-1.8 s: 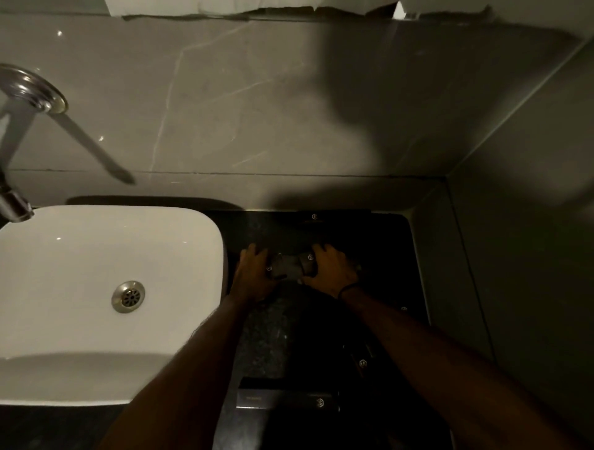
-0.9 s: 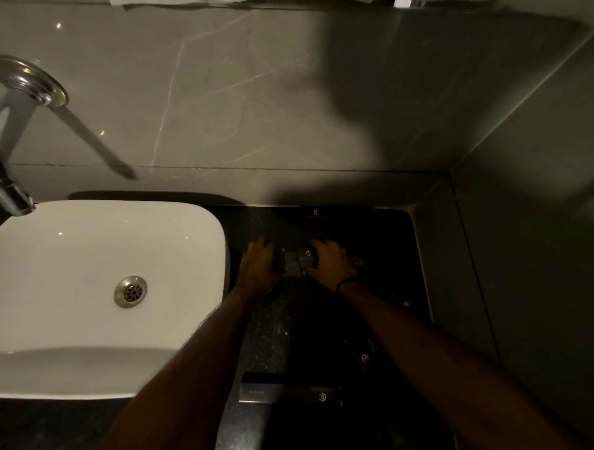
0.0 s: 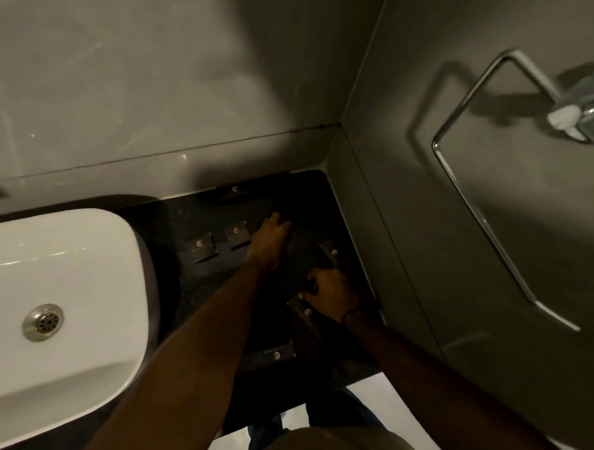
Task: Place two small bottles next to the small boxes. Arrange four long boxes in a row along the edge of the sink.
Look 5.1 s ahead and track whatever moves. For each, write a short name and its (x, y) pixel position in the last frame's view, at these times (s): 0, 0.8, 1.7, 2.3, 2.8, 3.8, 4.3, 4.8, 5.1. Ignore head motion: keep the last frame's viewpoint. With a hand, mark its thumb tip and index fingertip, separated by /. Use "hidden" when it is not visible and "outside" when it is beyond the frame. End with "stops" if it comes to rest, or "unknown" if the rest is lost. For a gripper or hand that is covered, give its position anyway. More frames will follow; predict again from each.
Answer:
long blue-grey box: (263, 359) (263, 359) (261, 366) (196, 389) (205, 384) stops
long dark brown box: (253, 187) (253, 187) (253, 187) (253, 187) (250, 186) (251, 194) (302, 334) stops
long dark box: (343, 267) hidden (345, 278) (320, 335) (332, 299) (334, 302) (345, 323) (345, 331) (345, 331)
left hand: (291, 240)/(291, 224) (280, 227)/(277, 210) (256, 383)/(255, 347) (213, 350)/(188, 340) (243, 226)/(231, 190) (235, 230)/(226, 196) (281, 320)/(304, 299) (212, 258)/(203, 237) (208, 260)/(202, 237)
right hand: (301, 295)/(309, 280) (305, 227)/(304, 218) (342, 298)/(350, 281) (263, 353)/(284, 323) (313, 295)/(317, 271) (315, 304)/(320, 277) (322, 317)/(335, 295) (247, 248)/(234, 218) (244, 250)/(240, 230)

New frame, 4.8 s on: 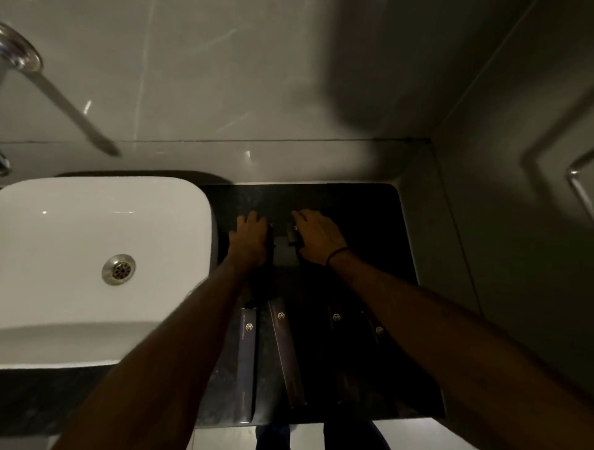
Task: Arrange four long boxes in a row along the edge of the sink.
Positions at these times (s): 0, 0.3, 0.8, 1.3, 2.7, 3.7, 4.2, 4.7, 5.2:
long blue-grey box: (246, 364) (246, 364) (246, 364) (246, 364) (230, 369) (257, 344) stops
long dark box: (390, 357) (390, 357) (390, 357) (390, 357) (390, 357) (390, 357) (384, 356) (379, 339) (378, 337)
left hand: (268, 249)/(265, 226) (265, 250)/(263, 227) (266, 254)/(266, 222) (338, 233)/(340, 214) (243, 359)/(231, 341) (266, 336)/(251, 322) (356, 344)/(325, 320) (359, 354)/(335, 328) (361, 354)/(338, 330)
right hand: (304, 247)/(297, 215) (300, 248)/(299, 228) (300, 250)/(299, 214) (358, 241)/(361, 228) (272, 366)/(282, 350) (284, 345)/(295, 334) (376, 371)/(392, 351) (369, 355)/(386, 340) (370, 354)/(386, 335)

